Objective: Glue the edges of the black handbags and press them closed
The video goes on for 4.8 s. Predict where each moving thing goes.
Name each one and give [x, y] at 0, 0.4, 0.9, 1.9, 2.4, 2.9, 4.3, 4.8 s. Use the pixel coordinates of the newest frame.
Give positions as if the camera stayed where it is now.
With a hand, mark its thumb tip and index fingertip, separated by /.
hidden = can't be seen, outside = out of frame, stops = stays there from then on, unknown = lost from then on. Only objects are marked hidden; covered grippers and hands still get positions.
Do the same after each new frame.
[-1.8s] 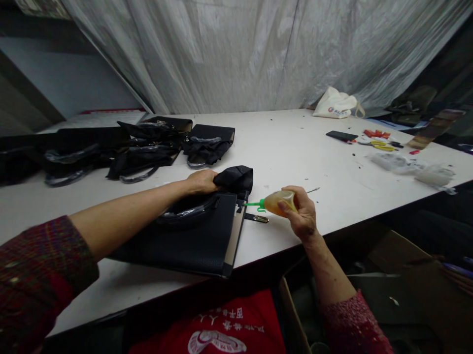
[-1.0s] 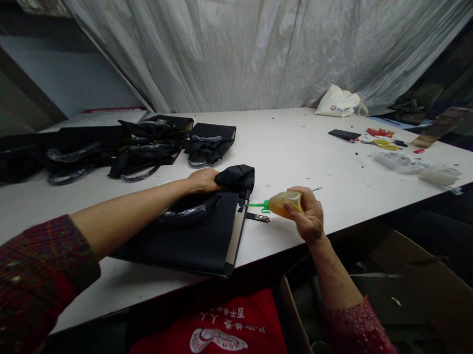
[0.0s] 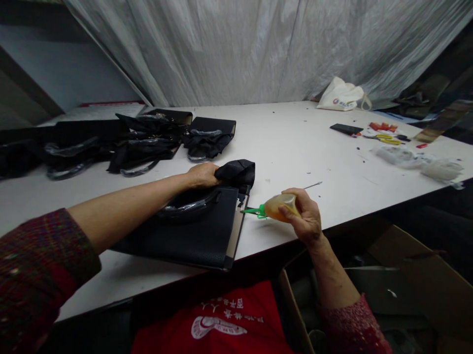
glue bottle with green nozzle: [279, 207] [280, 214] [287, 190] [288, 192] [284, 187] [294, 193] [278, 226] [278, 245]
right hand: [278, 207]/[281, 196] [282, 210]/[283, 199] [285, 188]/[291, 178] [286, 188]/[289, 181] [287, 184]/[291, 176] [292, 190]/[296, 181] [278, 234]/[280, 216] [277, 243]/[278, 224]

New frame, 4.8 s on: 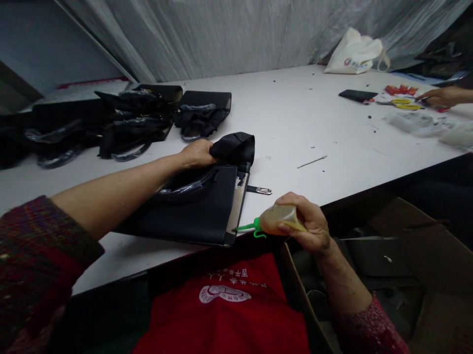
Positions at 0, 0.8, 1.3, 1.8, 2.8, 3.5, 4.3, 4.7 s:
black handbag with loose lining: [195, 197] [196, 196] [195, 193] [195, 192] [196, 192] [194, 192] [196, 165] [191, 164]
glue bottle with green nozzle: [279, 220] [280, 219] [280, 213] [279, 221] [277, 223] [281, 218] [280, 195] [281, 195]
left hand: [225, 162]/[218, 159] [223, 161]/[217, 160] [224, 160]/[217, 159] [225, 160]/[217, 157] [223, 159]/[215, 158] [216, 147]/[208, 147] [205, 144]/[191, 139] [185, 145]/[170, 143]
right hand: [279, 219]/[279, 200] [279, 225]/[281, 205] [278, 223]/[282, 202] [280, 223]/[281, 206] [276, 221]/[279, 207] [279, 217]/[283, 202] [279, 193]/[285, 181] [281, 189]/[284, 181]

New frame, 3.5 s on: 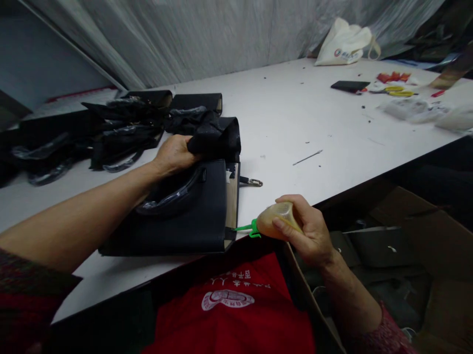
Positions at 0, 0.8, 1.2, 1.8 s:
black handbag with loose lining: [188, 199] [182, 174] [178, 173] [169, 177]
glue bottle with green nozzle: [276, 221] [275, 196] stops
left hand: [207, 151]/[199, 151] [188, 151]/[176, 146] [168, 153]/[153, 152] [164, 170]/[156, 160]
right hand: [274, 220]/[278, 204] [274, 194]/[279, 181] [275, 191]/[278, 181] [273, 198]/[278, 184]

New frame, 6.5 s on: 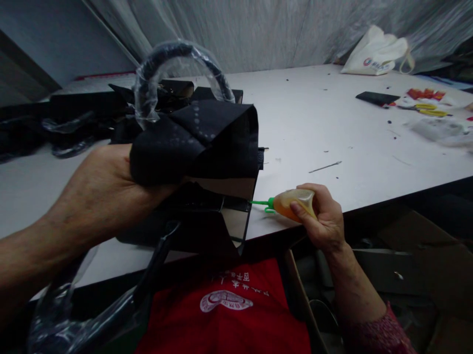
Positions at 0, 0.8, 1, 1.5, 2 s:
right hand: [291, 205]/[297, 188] [286, 218]/[291, 194] [287, 217]/[292, 193] stops

